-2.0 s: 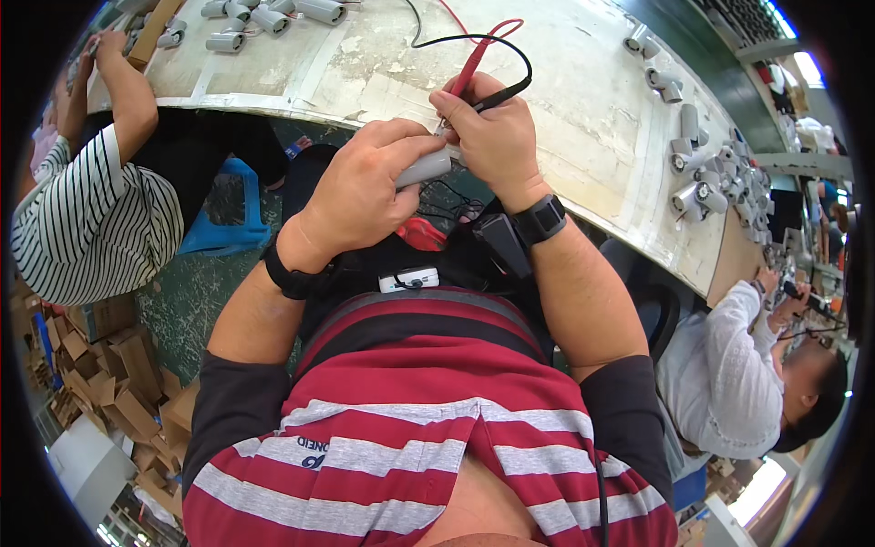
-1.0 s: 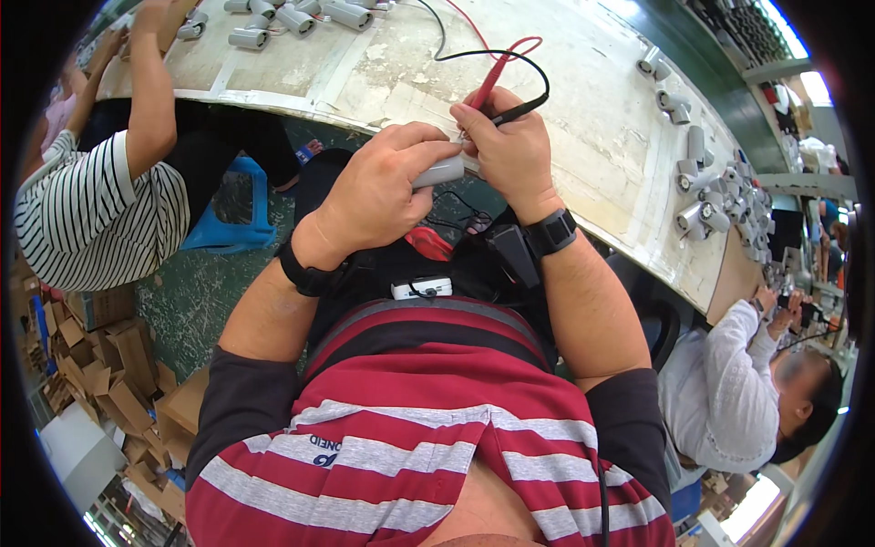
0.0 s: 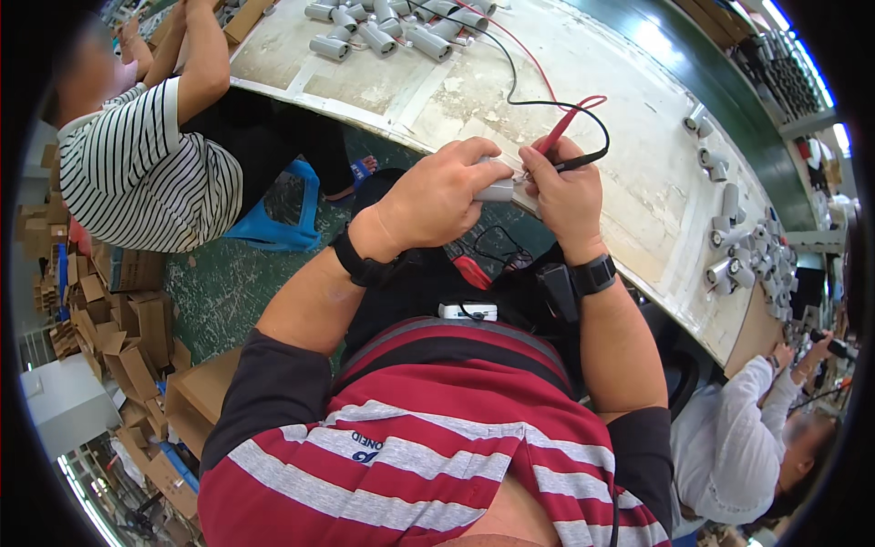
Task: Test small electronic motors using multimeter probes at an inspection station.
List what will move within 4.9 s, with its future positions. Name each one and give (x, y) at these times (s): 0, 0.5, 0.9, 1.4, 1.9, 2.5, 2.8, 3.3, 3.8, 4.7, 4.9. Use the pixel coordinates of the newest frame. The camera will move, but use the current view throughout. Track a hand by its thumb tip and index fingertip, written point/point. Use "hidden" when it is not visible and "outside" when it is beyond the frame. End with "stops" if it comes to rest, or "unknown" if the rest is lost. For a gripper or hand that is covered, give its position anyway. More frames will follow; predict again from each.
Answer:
red and black test probes: (555, 150) (622, 156) (683, 117) (708, 106) (675, 136) (584, 151) (579, 151) (578, 154) (579, 152) (584, 149) (606, 140)
gray T-shaped motor: (495, 186) (363, 60) stops
gray T-shaped motor: hidden hidden hidden hidden (571, 117) (520, 136) (522, 138) (522, 142) (524, 143) (531, 138) (478, 97)
left hand: (473, 197)/(509, 171) (350, 71)/(367, 45) (627, 161)/(643, 150) (686, 137)/(693, 127) (566, 141)/(566, 119) (534, 159)/(504, 123) (535, 161)/(507, 125) (537, 163)/(507, 125) (539, 164)/(509, 125) (540, 160)/(516, 122) (482, 114)/(464, 85)
right hand: (525, 151)/(528, 154) (602, 146)/(599, 148) (681, 125)/(686, 124) (718, 126)/(717, 121) (650, 133)/(651, 132) (557, 143)/(557, 144) (551, 144)/(552, 147) (551, 144)/(555, 149) (552, 144)/(556, 148) (556, 143)/(558, 146) (579, 132)/(578, 138)

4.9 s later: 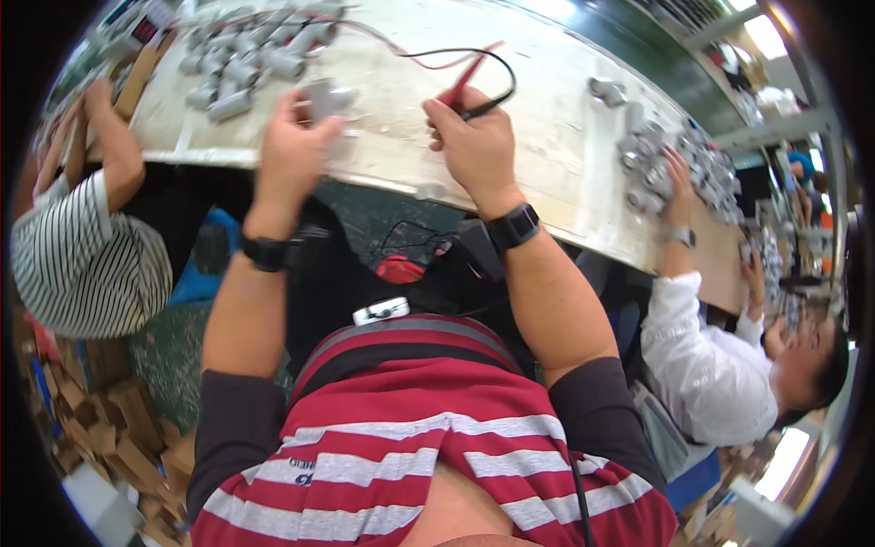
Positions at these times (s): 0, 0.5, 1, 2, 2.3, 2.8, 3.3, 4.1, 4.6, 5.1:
red and black test probes: (461, 98) (514, 53) outside outside outside outside (414, 85) (381, 105) (377, 110) (377, 111)
gray T-shaped motor: (325, 103) (289, 101) (257, 101) stops
gray T-shaped motor: hidden hidden hidden (581, 44) (532, 51) (432, 78) (318, 133) (310, 139) (304, 142) (300, 143)
bunch of gray motors: (643, 161) (643, 161) (645, 124) hidden hidden (439, 54) stops
left hand: (337, 117)/(316, 95) (371, 96)/(360, 59) (657, 187)/(678, 155) (530, 79)/(544, 49) (569, 46)/(580, 35) (560, 120)/(588, 114) (333, 142)/(321, 106) (333, 157)/(321, 112) (331, 160)/(317, 117) (331, 160)/(315, 117)
right hand: (428, 100)/(433, 107) (501, 57)/(510, 59) (603, 20)/(592, 21) outside outside outside (379, 86)/(381, 91) (351, 115)/(356, 116) (348, 123)/(353, 121) unknown

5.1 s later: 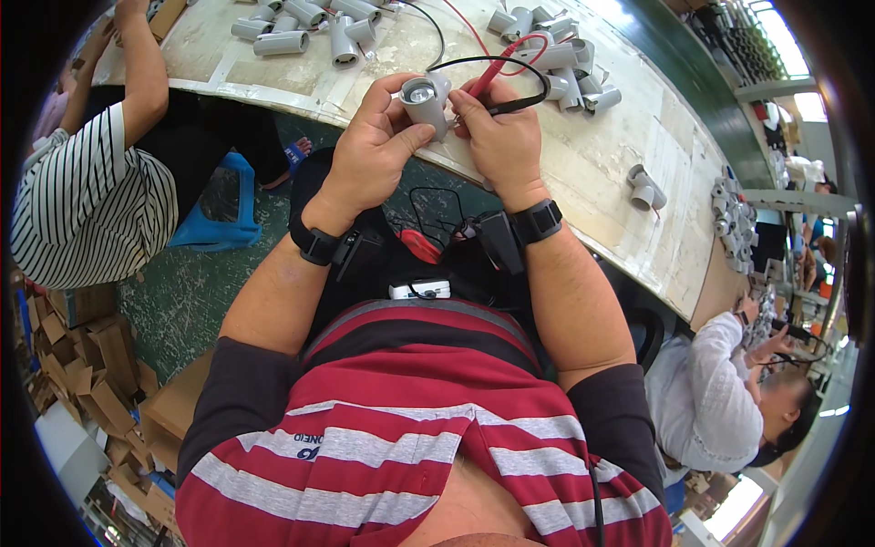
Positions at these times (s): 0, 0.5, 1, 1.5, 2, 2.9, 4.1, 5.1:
red and black test probes: (488, 92) (487, 93) (486, 98) (562, 61) (669, 25) (604, 71) (508, 98) (512, 100)
gray T-shaped motor: (424, 105) (425, 104) (420, 99) (286, 85) (276, 78) (258, 65) stops
gray T-shaped motor: hidden hidden hidden hidden hidden (472, 90) (454, 123) (452, 122)
left hand: (432, 130)/(425, 79) (432, 129)/(424, 80) (438, 120)/(418, 76) (297, 84)/(274, 73) (306, 48)/(281, 29) (460, 98)/(460, 65) (437, 113)/(451, 95) (442, 118)/(452, 95)

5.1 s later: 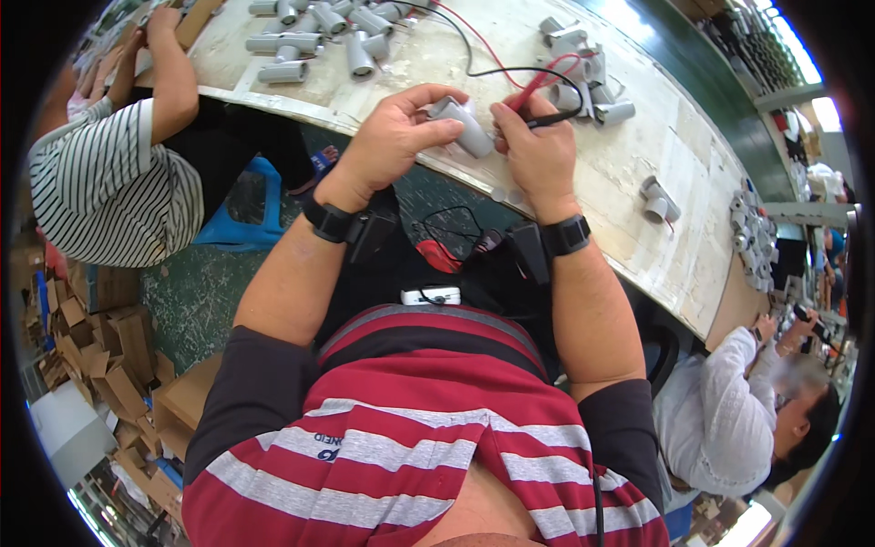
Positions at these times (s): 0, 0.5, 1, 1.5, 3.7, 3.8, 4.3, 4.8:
red and black test probes: (524, 107) (521, 107) (554, 83) (646, 33) (522, 125) (521, 124) (523, 130) (521, 132)
gray T-shaped motor: (462, 127) (451, 123) (446, 80) (414, 68) stops
gray T-shaped motor: hidden hidden hidden hidden hidden hidden (495, 177) (473, 161)
left hand: (454, 123)/(465, 102) (458, 132)/(458, 87) (449, 102)/(452, 79) (577, 69)/(567, 44) unknown
right hand: (492, 107)/(496, 109) (493, 107)/(497, 109) (523, 81)/(524, 83) (618, 21)/(622, 33) (491, 129)/(493, 136) (491, 132)/(496, 134) (493, 140)/(500, 141) (493, 139)/(501, 140)

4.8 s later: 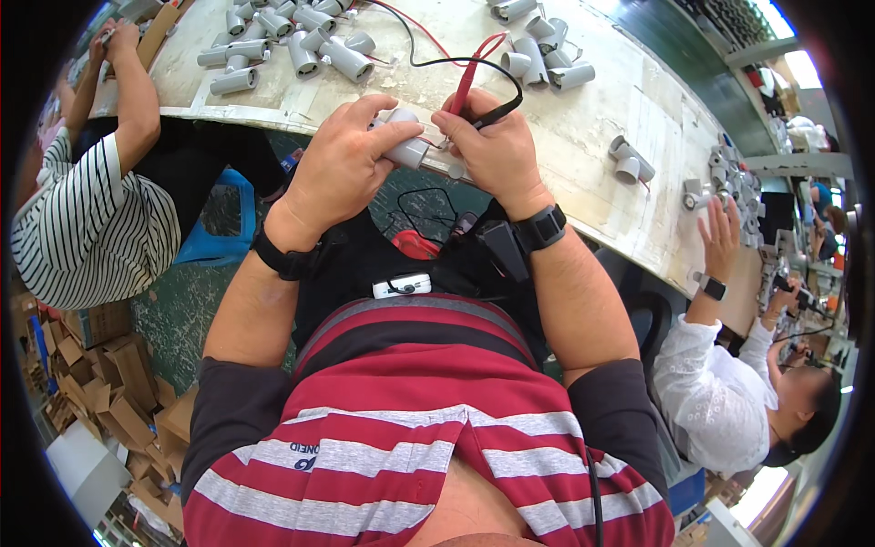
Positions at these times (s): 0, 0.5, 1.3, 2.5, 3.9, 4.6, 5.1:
red and black test probes: (465, 107) (471, 107) (473, 109) (610, 15) (495, 73) (502, 72) (479, 76)
gray T-shaped motor: (402, 142) (403, 142) (409, 116) (328, 21) stops
gray T-shaped motor: hidden hidden hidden (540, 64) hidden (463, 129) (463, 134)
left hand: (393, 158)/(414, 127) (422, 175)/(421, 126) (418, 150)/(427, 119) (516, 80)/(538, 58) unknown
right hand: (436, 118)/(446, 118) (440, 117)/(447, 116) (443, 115)/(448, 117) (574, 13)/(575, 15) (467, 76)/(469, 80) (472, 79)/(476, 84) (460, 85)/(467, 86)

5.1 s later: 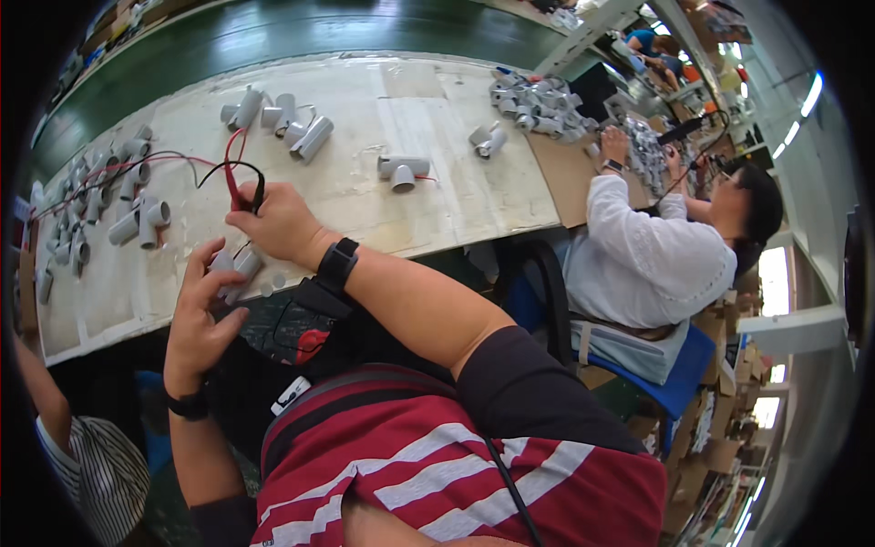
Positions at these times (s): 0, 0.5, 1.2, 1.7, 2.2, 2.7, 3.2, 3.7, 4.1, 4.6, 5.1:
red and black test probes: (241, 200) (242, 195) (259, 190) (255, 188) (304, 80) (295, 46) (274, 156) (242, 194) stops
gray T-shaped motor: (239, 272) (225, 264) (229, 245) (216, 238) (114, 252) (106, 260) stops
gray T-shaped motor: (312, 138) (312, 138) (312, 138) (312, 138) (312, 138) (316, 134) (218, 261) (211, 266) (210, 258) (206, 255) (202, 251)
left hand: (227, 311)/(239, 277) (227, 282)/(209, 243) (258, 255)/(239, 232) (246, 247)/(237, 231) (131, 257)/(128, 250) (321, 149)/(302, 126) (232, 263)/(211, 237) stops
right hand: (230, 219)/(237, 214) (230, 218)/(240, 214) (242, 209)/(249, 208) (238, 208)/(245, 207) (275, 97)/(281, 100) (274, 65)/(289, 63) (249, 170)/(252, 173) (223, 208)/(228, 210) stops

